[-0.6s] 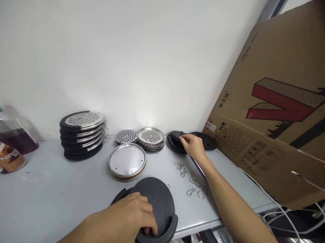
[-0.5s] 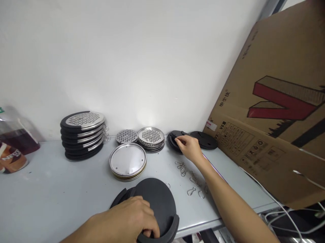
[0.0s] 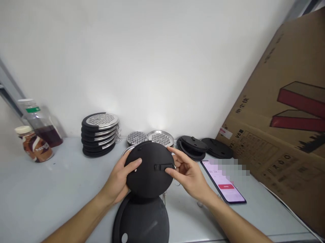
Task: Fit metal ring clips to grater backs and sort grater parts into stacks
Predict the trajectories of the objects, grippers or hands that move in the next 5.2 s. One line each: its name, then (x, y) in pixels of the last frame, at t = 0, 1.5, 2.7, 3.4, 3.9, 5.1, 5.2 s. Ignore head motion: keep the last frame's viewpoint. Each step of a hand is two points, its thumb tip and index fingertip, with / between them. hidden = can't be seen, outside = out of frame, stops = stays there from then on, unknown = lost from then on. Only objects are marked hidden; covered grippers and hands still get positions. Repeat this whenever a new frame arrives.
black round plastic holder: (150, 169) (153, 193) (159, 188) (146, 170) (173, 162) (219, 144) (219, 144)
black round plastic holder: (142, 221) (142, 221) (142, 221) (142, 221) (142, 221) (157, 213) (160, 204)
metal ring clip: hidden (165, 162) (164, 156) (194, 181) hidden hidden hidden
metal ring clip: (165, 198) (165, 198) (165, 198) (165, 198) (165, 198) (186, 185) (188, 184)
left hand: (141, 157)/(143, 148) (150, 170)/(155, 156) (154, 170)/(153, 153) (136, 156)/(134, 147) (144, 161)/(145, 152) outside (154, 224)/(161, 205)
right hand: (168, 170)/(168, 146) (172, 167)/(165, 157) (171, 156)/(165, 155) (197, 181)/(198, 187) (191, 155)/(187, 155) (173, 197)/(156, 179) (200, 207)/(159, 174)

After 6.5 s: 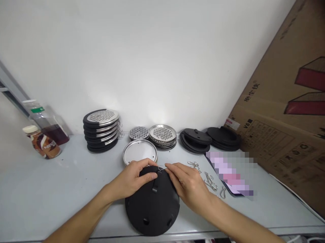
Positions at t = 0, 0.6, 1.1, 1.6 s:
black round plastic holder: (152, 201) (158, 197) (157, 195) (158, 203)
metal ring clip: (161, 169) (160, 166) (160, 164) (177, 144)
left hand: (158, 174)/(159, 172) (157, 173)/(157, 169) (158, 171)/(157, 167) (159, 172)/(152, 177)
right hand: (170, 172)/(163, 167) (169, 171)/(164, 163) (166, 165)/(159, 162) (184, 145)/(180, 148)

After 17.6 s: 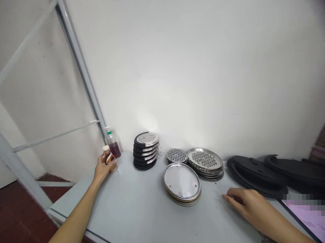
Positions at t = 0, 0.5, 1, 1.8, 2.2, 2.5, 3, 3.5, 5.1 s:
black round plastic holder: (142, 142) (141, 140) (140, 136) (216, 242) outside stops
perforated metal grater lid: (147, 138) (146, 135) (144, 132) (220, 232) (239, 191) (237, 180) (233, 183) (230, 190) (215, 171)
round metal tray: hidden hidden hidden hidden hidden (238, 182) (221, 181) (214, 185) hidden
right hand: (224, 194)/(231, 206) (213, 204)/(209, 203) (202, 202)/(195, 191) (227, 214)/(222, 204) (243, 182)/(239, 181) (237, 168)/(236, 174) (230, 164)/(208, 165) (228, 169)/(212, 159) (232, 164)/(222, 161)

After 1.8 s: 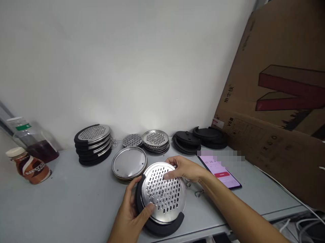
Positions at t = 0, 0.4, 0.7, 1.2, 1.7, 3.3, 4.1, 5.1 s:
perforated metal grater lid: (163, 192) (176, 157) (176, 150) (171, 153) (170, 159) (162, 148) (150, 154) (154, 137)
round metal tray: hidden hidden (173, 152) (159, 156) (154, 161) hidden (119, 161) (119, 161)
small metal mesh disc: hidden hidden hidden hidden hidden hidden (146, 159) (132, 139)
left hand: (153, 199)/(139, 176) (147, 200)/(140, 182) (141, 184)/(138, 168) (166, 172)/(157, 142) (159, 173)/(156, 149) unknown
right hand: (165, 179)/(164, 171) (176, 151)/(175, 151) (175, 141)/(174, 146) (168, 139)/(153, 144) (166, 144)/(157, 139) (172, 139)/(165, 138) (158, 149)/(153, 150) (166, 143)/(168, 148)

